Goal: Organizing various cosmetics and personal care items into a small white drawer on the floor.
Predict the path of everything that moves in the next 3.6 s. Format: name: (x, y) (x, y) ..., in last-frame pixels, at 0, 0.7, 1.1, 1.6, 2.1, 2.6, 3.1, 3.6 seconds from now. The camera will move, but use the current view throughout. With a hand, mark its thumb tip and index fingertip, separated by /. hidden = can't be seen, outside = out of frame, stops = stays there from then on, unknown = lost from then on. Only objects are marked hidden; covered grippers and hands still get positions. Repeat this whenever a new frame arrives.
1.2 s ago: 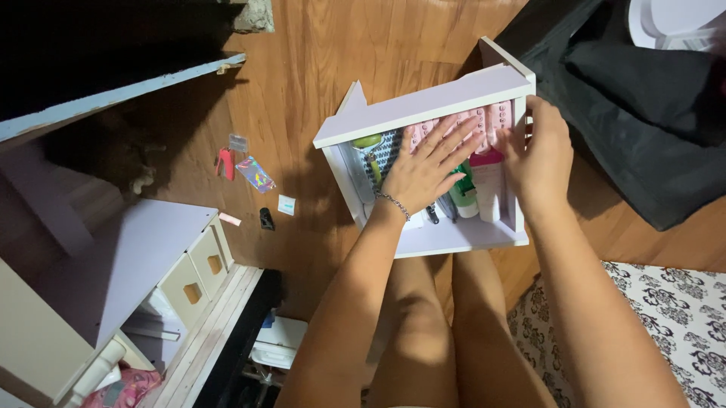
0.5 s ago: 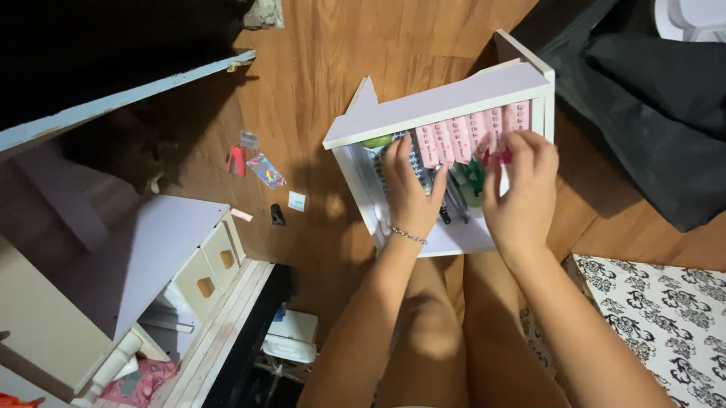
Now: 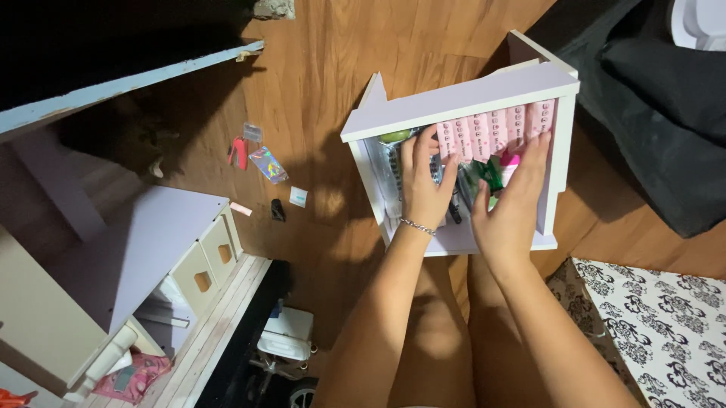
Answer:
small white drawer: (461, 167) (461, 167) (461, 167) (458, 176) (458, 177) (454, 178) (458, 186) (457, 187)
row of pink cosmetic boxes: (495, 131) (486, 140) (489, 140) (493, 141) (492, 142) (489, 140) (487, 148) (487, 148)
left hand: (454, 158)/(435, 125) (459, 169)/(432, 132) (460, 144)/(491, 140) (467, 164)/(477, 110) (482, 162)/(472, 108) (472, 167)/(469, 106) (457, 248)/(446, 207) (455, 245)/(431, 208)
right hand: (484, 186)/(537, 137) (509, 161)/(537, 111) (508, 168)/(542, 102) (512, 156)/(520, 102) (507, 154)/(521, 102) (525, 136)/(522, 100) (471, 213)/(479, 187) (482, 195)/(489, 186)

